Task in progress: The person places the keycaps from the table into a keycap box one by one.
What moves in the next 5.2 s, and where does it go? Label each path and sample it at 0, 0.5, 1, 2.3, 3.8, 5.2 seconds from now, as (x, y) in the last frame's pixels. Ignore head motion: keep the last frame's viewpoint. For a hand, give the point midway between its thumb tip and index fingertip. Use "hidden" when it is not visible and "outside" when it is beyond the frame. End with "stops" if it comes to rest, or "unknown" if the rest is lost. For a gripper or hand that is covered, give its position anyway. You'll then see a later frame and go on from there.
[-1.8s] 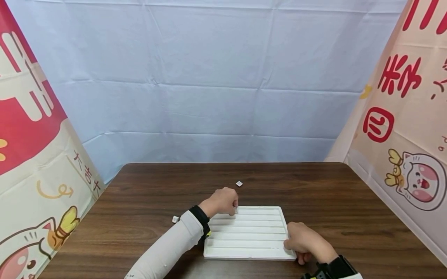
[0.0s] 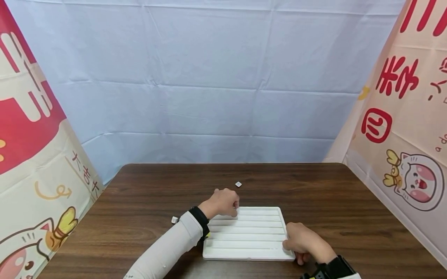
left hand: (239, 210) (244, 203) (245, 202) (246, 189) (250, 187) (244, 190)

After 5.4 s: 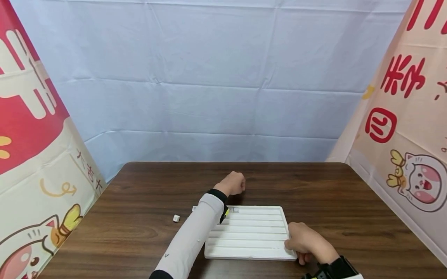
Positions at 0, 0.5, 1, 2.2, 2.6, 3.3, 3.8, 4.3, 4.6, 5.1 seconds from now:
left hand: (247, 189) (246, 192) (244, 189) (241, 190) (241, 193) stops

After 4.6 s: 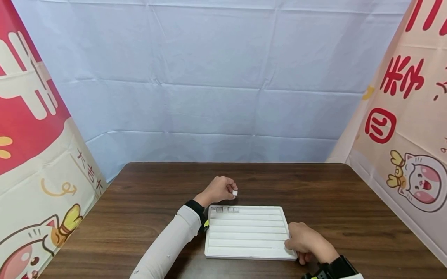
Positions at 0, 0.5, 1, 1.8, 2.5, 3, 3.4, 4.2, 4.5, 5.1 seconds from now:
small white keycap: (235, 193) (235, 193) (238, 200) (243, 208) stops
left hand: (241, 195) (242, 195) (244, 201) (248, 209) (247, 212) (247, 212) (248, 210) (250, 206) (248, 204) (236, 195)

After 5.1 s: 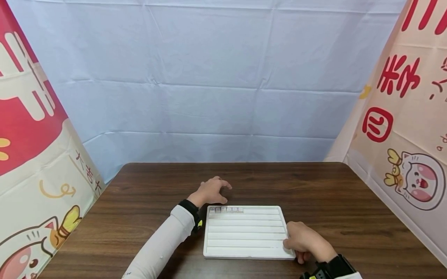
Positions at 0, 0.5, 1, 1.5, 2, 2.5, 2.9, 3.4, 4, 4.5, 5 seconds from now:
left hand: (234, 195) (228, 195) (228, 198) (226, 200) (225, 199) (225, 193) (225, 192) (227, 191) (227, 193) stops

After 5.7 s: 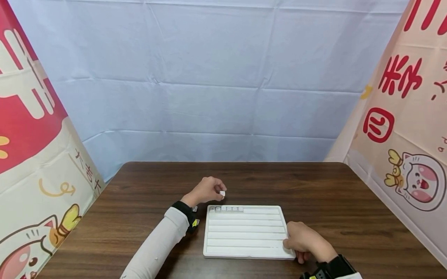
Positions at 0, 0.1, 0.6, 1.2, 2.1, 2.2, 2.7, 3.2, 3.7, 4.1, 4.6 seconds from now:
small white keycap: (222, 193) (223, 194) (224, 195) (225, 193) (228, 196) (230, 196) (236, 199) (242, 201) (245, 204) (247, 207) (247, 208)
left hand: (229, 195) (229, 196) (230, 197) (231, 195) (234, 198) (235, 198) (242, 201) (248, 202) (251, 205) (252, 207) (252, 209)

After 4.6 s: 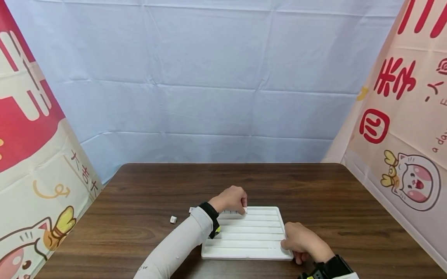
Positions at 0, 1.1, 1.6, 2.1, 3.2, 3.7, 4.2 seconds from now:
left hand: (250, 210) (249, 211) (251, 207) (248, 204) (223, 205) (211, 207) (202, 210)

